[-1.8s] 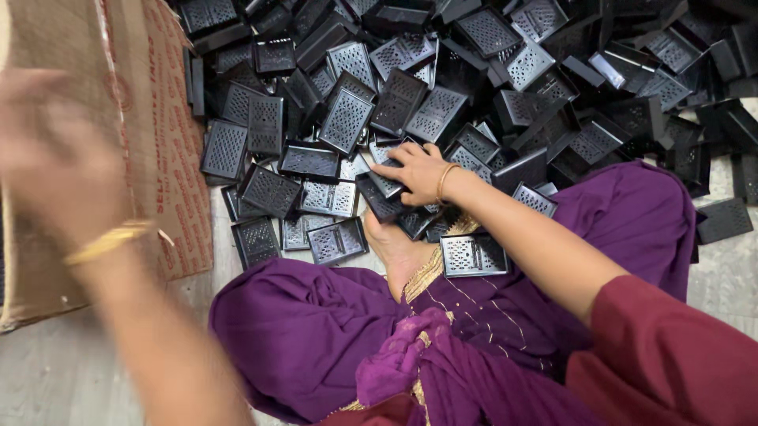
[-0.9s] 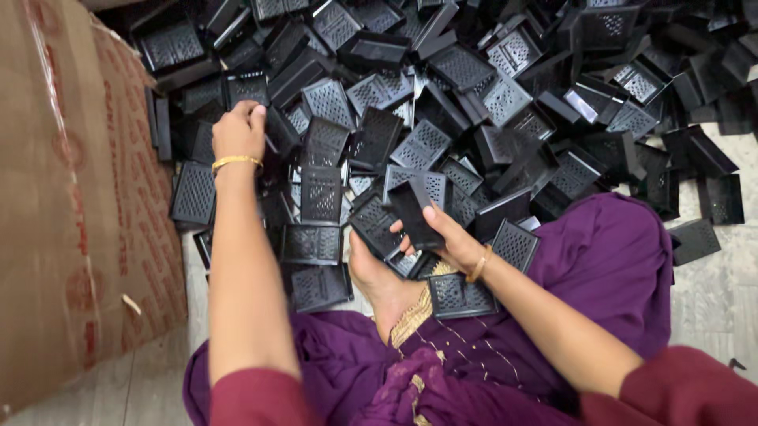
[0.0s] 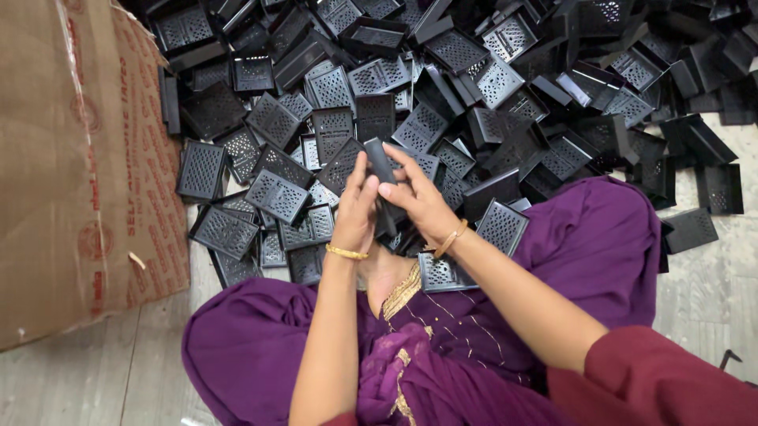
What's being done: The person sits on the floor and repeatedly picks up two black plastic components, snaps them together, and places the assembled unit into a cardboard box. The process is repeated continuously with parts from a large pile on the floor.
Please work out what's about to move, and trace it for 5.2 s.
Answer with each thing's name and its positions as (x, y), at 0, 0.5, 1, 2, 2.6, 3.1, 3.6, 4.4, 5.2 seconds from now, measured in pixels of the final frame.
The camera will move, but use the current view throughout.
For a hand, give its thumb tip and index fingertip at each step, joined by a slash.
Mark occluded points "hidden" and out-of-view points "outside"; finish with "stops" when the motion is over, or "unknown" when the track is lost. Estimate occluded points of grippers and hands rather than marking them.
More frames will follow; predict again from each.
black plastic case half: (277, 195) (277, 195) (277, 195) (277, 195) (283, 197) (336, 166) (372, 167) (393, 178) (410, 187)
black plastic case half: (417, 162) (417, 162) (417, 162) (417, 162) (382, 139) (407, 132) (425, 152) (409, 165) (422, 178)
left hand: (371, 179)/(366, 155) (369, 188)/(360, 151) (341, 175)/(355, 151) (161, 41)/(142, 45) (288, 166)/(279, 168) (311, 171)/(307, 145) (373, 177)/(362, 149) (393, 182)/(396, 158) (412, 185)/(410, 160)
right hand: (383, 190)/(385, 148) (389, 197)/(384, 160) (403, 210)/(402, 173) (459, 214)/(448, 185) (376, 176)/(393, 161) (399, 162)/(418, 118) (423, 161)/(430, 127) (411, 183)/(407, 143) (427, 196)/(415, 157)

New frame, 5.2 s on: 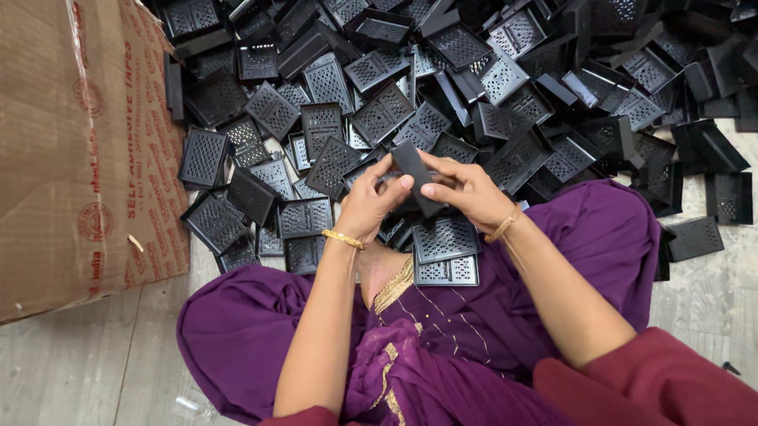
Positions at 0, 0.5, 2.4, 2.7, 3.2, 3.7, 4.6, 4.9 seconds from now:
black plastic case half: hidden hidden hidden hidden (446, 180) (406, 168) (417, 173) (411, 170)
black plastic case half: hidden hidden hidden hidden (477, 180) (420, 174) (423, 166) (415, 163)
left hand: (412, 181)/(411, 156) (413, 175)/(405, 158) (42, 89)/(30, 43) (390, 142)/(403, 120) (436, 178)/(450, 164) (403, 139)/(396, 111) (408, 160)/(400, 132) (392, 152)/(399, 137)
right hand: (426, 192)/(417, 152) (427, 195)/(414, 160) (456, 123)/(452, 97) (471, 179)/(461, 137) (478, 212)/(477, 154) (419, 178)/(434, 133) (427, 200)/(423, 156) (430, 192)/(433, 155)

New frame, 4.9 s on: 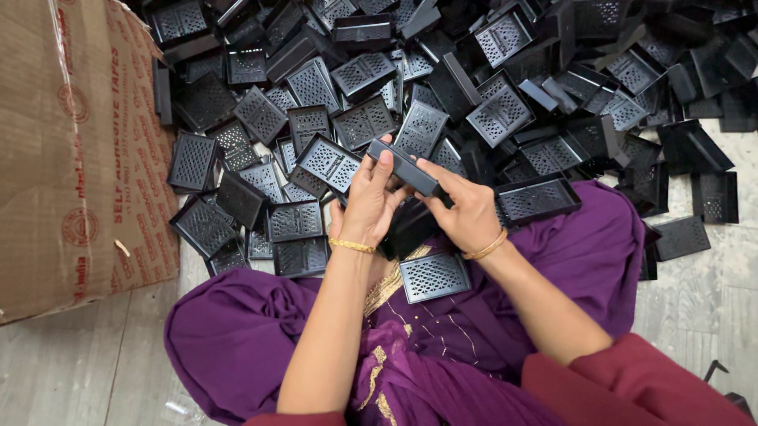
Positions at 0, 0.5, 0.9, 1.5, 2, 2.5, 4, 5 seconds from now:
black plastic case half: (400, 173) (28, 116) hidden hidden hidden hidden hidden hidden
black plastic case half: (404, 166) (31, 98) hidden hidden hidden hidden hidden hidden
black plastic case half: (329, 163) (329, 163) (329, 163) (338, 151) (351, 171) (357, 171) hidden hidden
black plastic case half: hidden hidden hidden (403, 134) (371, 159) (364, 163) hidden hidden
black plastic case half: hidden hidden hidden hidden hidden hidden (426, 168) (483, 170)
left hand: (381, 155)/(389, 140) (50, 139)/outside unknown
right hand: (419, 194)/(421, 158) (418, 173)/(412, 146) (345, 193)/(340, 163) (422, 159)/(423, 108) (371, 191)/(378, 140) (378, 201)/(375, 154) (368, 202)/(353, 162) (479, 176)/(476, 126)

